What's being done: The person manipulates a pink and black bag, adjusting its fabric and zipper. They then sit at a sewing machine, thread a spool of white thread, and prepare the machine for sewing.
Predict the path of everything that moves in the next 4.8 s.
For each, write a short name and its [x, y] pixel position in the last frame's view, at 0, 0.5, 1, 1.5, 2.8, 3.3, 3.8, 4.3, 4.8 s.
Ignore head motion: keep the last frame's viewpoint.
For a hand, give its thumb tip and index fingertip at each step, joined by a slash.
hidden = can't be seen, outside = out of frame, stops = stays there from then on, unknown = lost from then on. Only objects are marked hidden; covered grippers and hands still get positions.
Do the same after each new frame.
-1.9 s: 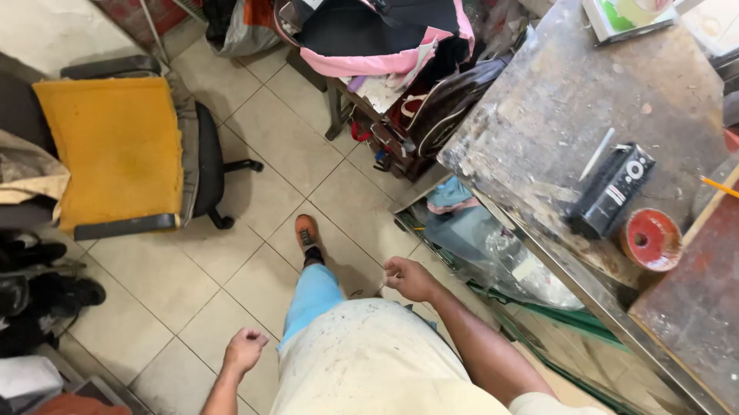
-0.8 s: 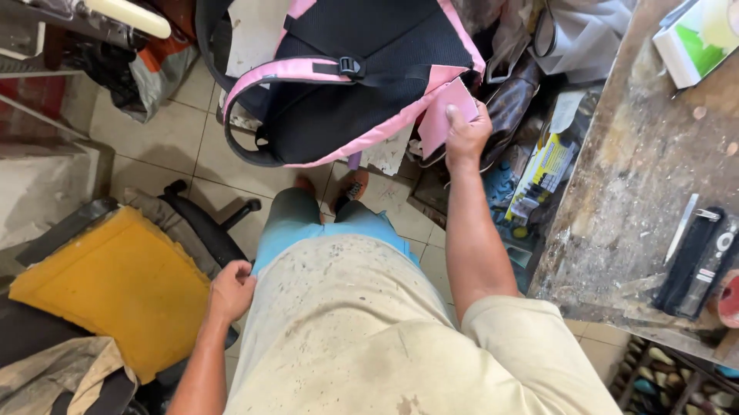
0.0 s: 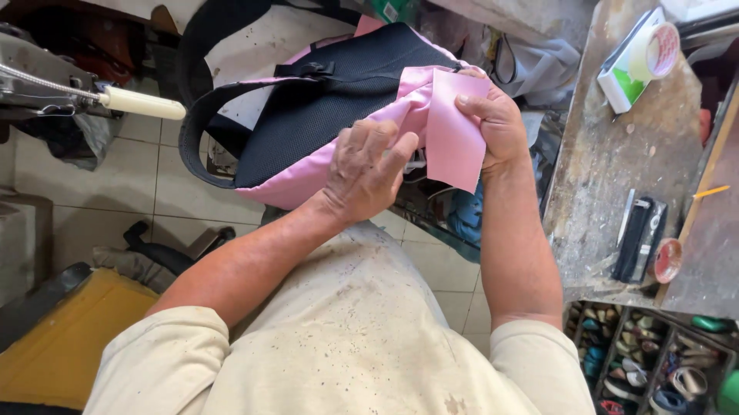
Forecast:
pink and black backpack: [352, 110] [340, 126] [381, 126] [374, 135] [375, 132] [356, 128] [358, 135] [355, 137] [360, 125]
left hand: [394, 155]/[410, 138] [340, 158]/[342, 158] [369, 112]/[379, 97] [324, 104]/[337, 85] [398, 184]/[411, 162] [381, 175]/[386, 164] [402, 206]/[393, 192] [381, 224]/[382, 204] [393, 205]/[407, 186]
right hand: [458, 102]/[461, 80] [442, 140]/[449, 118] [493, 177]/[530, 105] [497, 172]/[485, 130] [457, 175]/[446, 125] [422, 172]/[419, 161] [403, 206]/[407, 197] [411, 211]/[416, 220] [415, 199]/[429, 186]

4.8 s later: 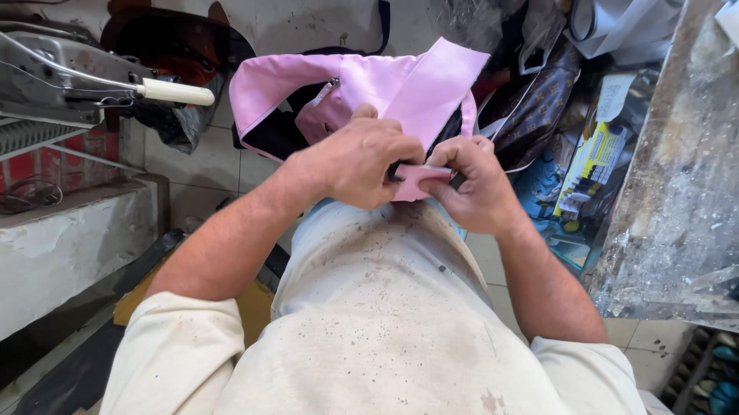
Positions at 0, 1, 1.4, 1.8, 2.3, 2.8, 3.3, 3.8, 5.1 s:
pink and black backpack: [360, 101] [373, 105] [402, 77] [392, 108] [389, 108] [376, 119] [372, 117] [362, 115] [375, 70]
left hand: [395, 188]/[409, 168] [431, 58]/[430, 54] [401, 82]/[395, 65] [416, 149]/[404, 103] [410, 102]/[392, 81] [412, 94]/[404, 78] [415, 99]/[403, 66] [401, 107]/[407, 78] [405, 80]/[377, 41]
right hand: [421, 183]/[436, 169] [438, 128]/[461, 117] [460, 137]/[467, 149] [456, 169]/[467, 178] [444, 173]/[453, 162] [429, 95]/[452, 82] [437, 97]/[460, 81] [441, 112]/[468, 92] [440, 91]/[439, 84]

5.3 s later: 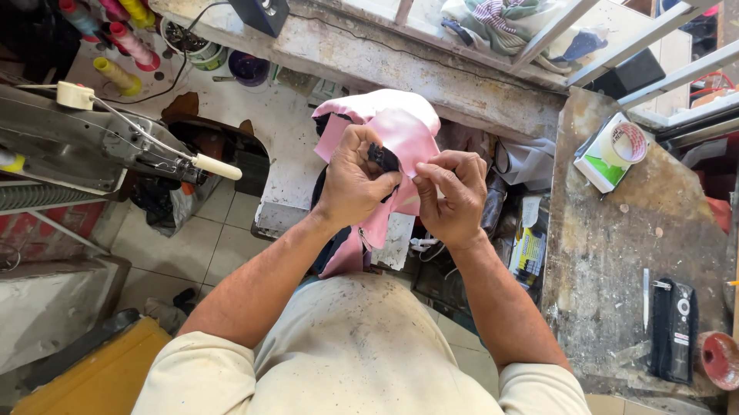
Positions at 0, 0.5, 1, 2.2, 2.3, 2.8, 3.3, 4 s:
pink and black backpack: [381, 159] [372, 165] [368, 159] [357, 193] [356, 192] [354, 192] [356, 199] [349, 199]
left hand: [393, 176]/[378, 148] [386, 184]/[378, 134] [401, 209]/[366, 134] [332, 252]/[309, 201] [333, 252]/[316, 206] [336, 252]/[326, 224] [348, 259]/[347, 248] [320, 239]/[314, 227]
right hand: [417, 172]/[418, 169] [415, 185]/[413, 178] [405, 221]/[403, 206] [380, 257]/[383, 257] [380, 259]/[382, 256] [389, 262]/[388, 258] stops

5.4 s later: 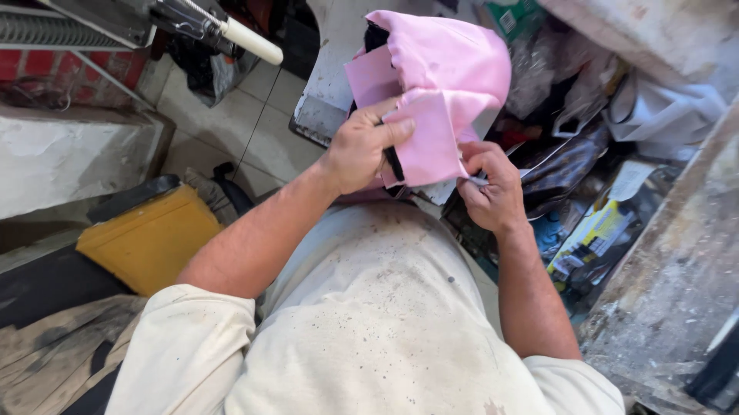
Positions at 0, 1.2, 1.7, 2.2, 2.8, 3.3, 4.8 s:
pink and black backpack: [425, 104] [432, 96] [430, 83] [430, 90] [424, 101] [433, 91] [412, 100]
left hand: [416, 122]/[425, 102] [437, 149]/[444, 45] [428, 144]/[457, 108] [454, 141]/[446, 45] [443, 177]/[463, 73] [449, 130]/[449, 55] [471, 147]/[459, 45]
right hand: [459, 172]/[464, 170] [471, 118]/[470, 121] [467, 89]/[481, 74] [459, 108]/[489, 103] [481, 71]/[511, 64] [477, 115]/[506, 117] [458, 154]/[458, 138]

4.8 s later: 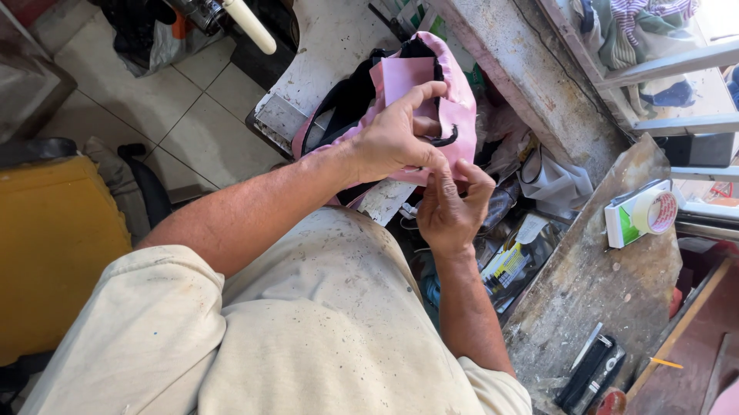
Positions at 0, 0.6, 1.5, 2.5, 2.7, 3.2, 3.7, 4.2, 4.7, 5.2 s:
pink and black backpack: [404, 121] [425, 123] [424, 126] [420, 129] [419, 129] [411, 128] [413, 123] [414, 128] stops
left hand: [448, 172]/[450, 87] [398, 146]/[412, 103] [387, 157]/[390, 106] [387, 179]/[373, 159] [386, 175]/[372, 154] [381, 182]/[377, 144] [388, 171]/[374, 117] [390, 166]/[378, 122] [382, 152]/[371, 125] [380, 152]/[372, 130]
right hand: [434, 177]/[439, 163] [423, 174]/[438, 177] [418, 175]/[433, 167] [433, 141]/[452, 151] [429, 146]/[448, 153] [425, 145]/[447, 148] [443, 147]/[449, 151] [407, 175]/[420, 164] [405, 178]/[411, 171] [403, 178]/[414, 170]

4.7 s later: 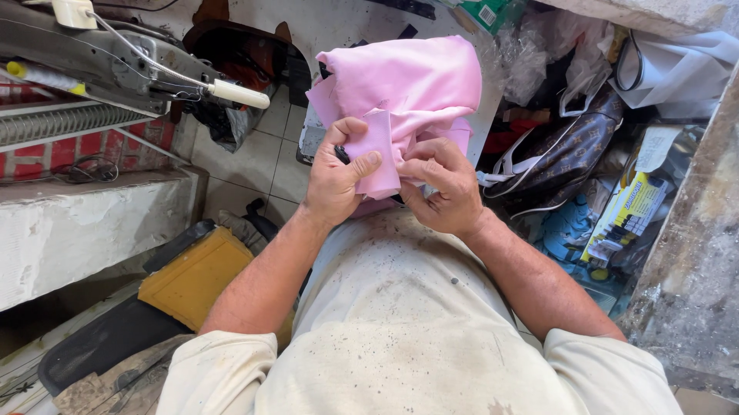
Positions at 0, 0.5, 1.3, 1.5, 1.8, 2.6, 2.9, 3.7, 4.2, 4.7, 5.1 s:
pink and black backpack: [396, 113] [398, 116] [400, 116] [402, 118] [399, 118] [390, 113] [392, 109] [392, 110] [396, 112] [392, 106] [380, 100]
left hand: [380, 152]/[362, 130] [377, 154]/[364, 134] [371, 150]/[365, 134] [352, 130]/[367, 122] [353, 130]/[371, 109] [381, 174]/[365, 131] [382, 172]/[366, 133] [391, 176]/[373, 137] [389, 171]/[375, 134] [366, 145]/[389, 114] [375, 131]/[389, 93]
right hand: [395, 177]/[397, 168] [400, 175]/[404, 163] [394, 182]/[390, 172] [396, 161]/[398, 156] [397, 142]/[396, 143] [392, 169]/[398, 154] [406, 168]/[397, 152] [402, 157]/[401, 164] [441, 156]/[443, 157] [395, 164]/[387, 166] [401, 163]/[392, 164]

